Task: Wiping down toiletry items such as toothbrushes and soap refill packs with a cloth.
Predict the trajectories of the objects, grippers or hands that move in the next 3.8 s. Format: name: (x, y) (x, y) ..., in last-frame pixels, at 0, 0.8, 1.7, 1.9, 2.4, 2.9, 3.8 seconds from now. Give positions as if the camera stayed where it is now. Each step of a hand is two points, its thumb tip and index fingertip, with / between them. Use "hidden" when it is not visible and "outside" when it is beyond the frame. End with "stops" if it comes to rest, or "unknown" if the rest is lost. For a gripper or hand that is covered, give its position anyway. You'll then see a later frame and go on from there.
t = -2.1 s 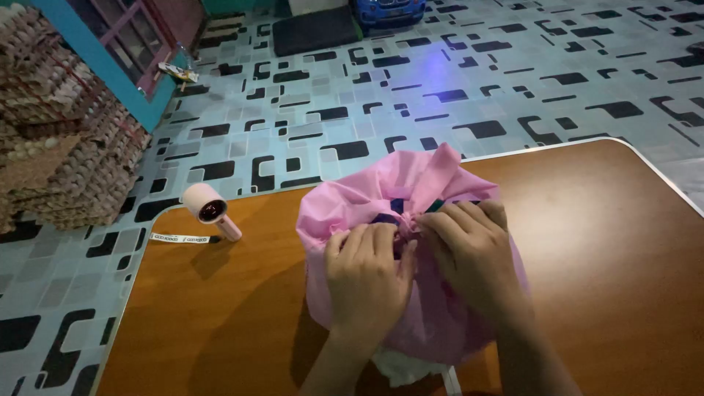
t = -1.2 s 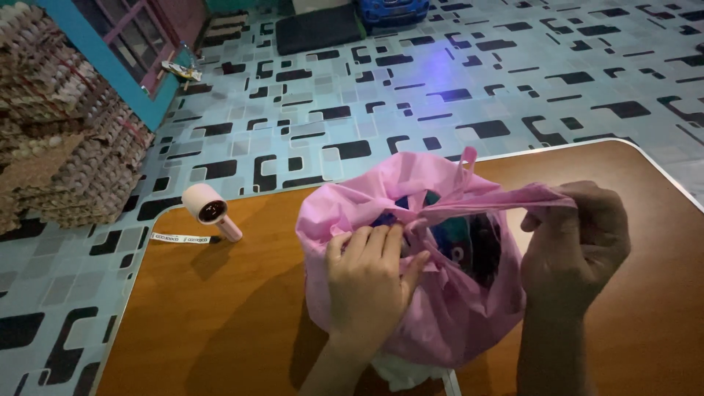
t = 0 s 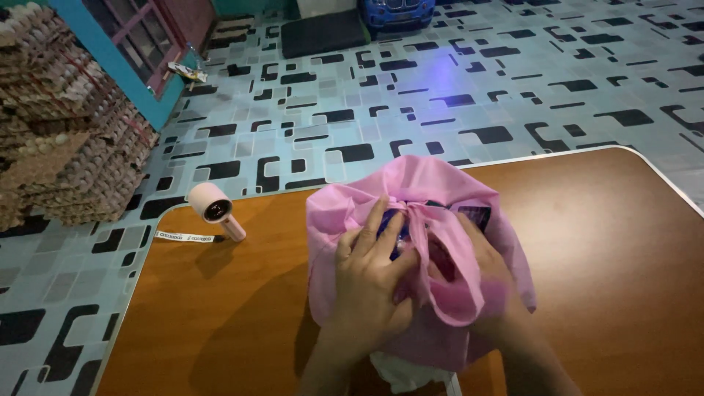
pink fabric tote bag: (416, 261) (420, 259) (422, 259) (422, 262) (429, 278) (418, 288) (418, 297)
left hand: (411, 289)/(414, 259) (419, 292)/(389, 220) (401, 263)/(397, 219) (398, 262)/(397, 224) (417, 230)/(428, 204) (392, 179)/(397, 172) (387, 317)/(362, 290)
right hand: (421, 265)/(429, 214) (436, 262)/(433, 232) (436, 258)/(435, 223) (440, 251)/(447, 224) (432, 262)/(450, 252) (446, 280)/(465, 277) (478, 326)/(475, 312)

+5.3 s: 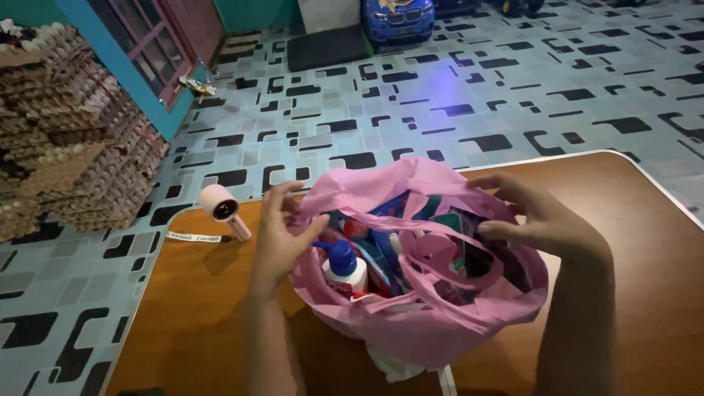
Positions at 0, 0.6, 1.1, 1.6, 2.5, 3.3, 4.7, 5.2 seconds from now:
pink fabric tote bag: (416, 264) (417, 259) (413, 256) (414, 252) (416, 244) (409, 250) (418, 265) (418, 265)
left hand: (327, 217)/(301, 187) (340, 211)/(333, 181) (315, 162)/(318, 175) (305, 173)/(299, 180) (368, 372)/(375, 356) (454, 364)/(455, 345) unknown
right hand: (479, 231)/(467, 186) (456, 208)/(454, 188) (467, 151)/(461, 163) (466, 175)/(467, 179) (505, 334)/(483, 338) (420, 158)/(407, 150) outside (412, 394)/(385, 356)

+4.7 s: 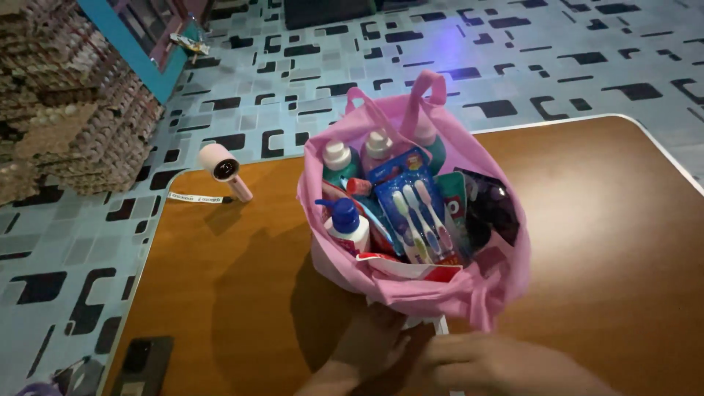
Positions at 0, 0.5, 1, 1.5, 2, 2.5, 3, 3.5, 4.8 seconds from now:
white wiping cloth: hidden hidden (432, 340) (467, 191) (476, 196) (481, 206) (483, 201) (471, 215) (502, 193)
blue three-toothbrush pack: (416, 212) (416, 212) (416, 212) (412, 216) (415, 198) (405, 169) (367, 146) (403, 198) (397, 228)
right hand: outside/(437, 392) (415, 360)/(389, 324) (443, 365)/(438, 319) (479, 190)/(480, 169) (484, 201)/(483, 175) (490, 217)/(468, 186) (475, 214)/(466, 190) (463, 233)/(443, 218) (485, 225)/(483, 205)

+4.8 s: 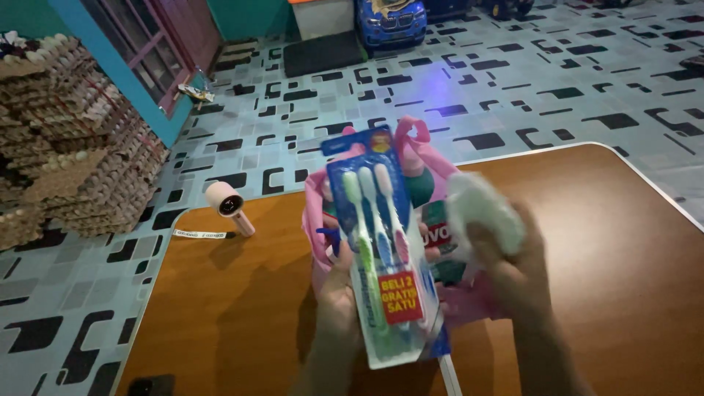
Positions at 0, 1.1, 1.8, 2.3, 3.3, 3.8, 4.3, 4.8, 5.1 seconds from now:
white wiping cloth: (480, 212) (374, 266) (382, 266) (382, 280) (365, 269) (370, 260) (385, 290) (417, 209) (460, 191)
blue three-toothbrush pack: (383, 247) (376, 228) (391, 231) (385, 239) (364, 236) (377, 232) (355, 234) (376, 184) (412, 181)
left hand: (339, 241)/(388, 211) (352, 265)/(386, 246) (354, 262)/(389, 246) (345, 253)/(402, 238) (322, 232)/(359, 196) (334, 238)/(361, 215) (318, 249)/(371, 209) (366, 212)/(341, 165) (394, 241)/(363, 190)
right hand: (466, 242)/(462, 223) (383, 316)/(371, 266) (398, 304)/(386, 264) (404, 303)/(390, 264) (390, 313)/(370, 277) (391, 312)/(373, 271) (398, 310)/(387, 291) (416, 267)/(414, 214) (450, 218)/(440, 199)

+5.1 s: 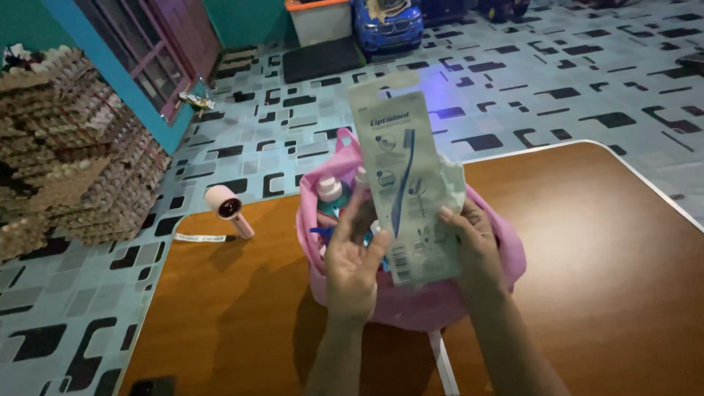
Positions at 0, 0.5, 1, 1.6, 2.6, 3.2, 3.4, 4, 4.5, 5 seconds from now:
white wiping cloth: (452, 187) (447, 187) (446, 187) (447, 187) (470, 195) (446, 197) stops
blue three-toothbrush pack: (405, 178) (401, 177) (401, 179) (402, 179) (361, 191) (387, 179) stops
left hand: (388, 235)/(357, 186) (382, 240)/(370, 203) (383, 240)/(371, 203) (384, 241)/(373, 204) (374, 244)/(384, 226) (386, 250)/(382, 220) (385, 249)/(381, 217) stops
right hand: (443, 213)/(433, 196) (438, 211)/(425, 196) (439, 210)/(426, 196) (440, 211)/(426, 196) (482, 221)/(460, 207) (440, 226)/(428, 210) stops

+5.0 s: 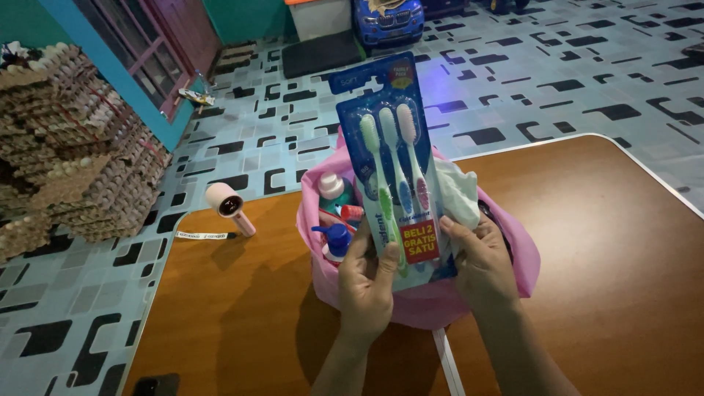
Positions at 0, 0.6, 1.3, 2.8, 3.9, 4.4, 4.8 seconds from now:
white wiping cloth: (458, 194) (457, 193) (455, 193) (458, 192) (445, 216) (370, 230) (361, 235)
blue three-toothbrush pack: (393, 174) (392, 172) (392, 172) (393, 171) (405, 166) (374, 178) (377, 181)
left hand: (392, 247)/(388, 213) (389, 245)/(385, 210) (390, 245)/(387, 213) (391, 243)/(384, 209) (413, 263)/(384, 212) (342, 242)/(330, 203) (336, 238)/(323, 197)
right hand: (451, 221)/(439, 206) (449, 222)/(438, 207) (449, 221)/(436, 205) (449, 219)/(438, 201) (457, 240)/(444, 223) (388, 260)/(377, 228) (364, 298)/(359, 232)

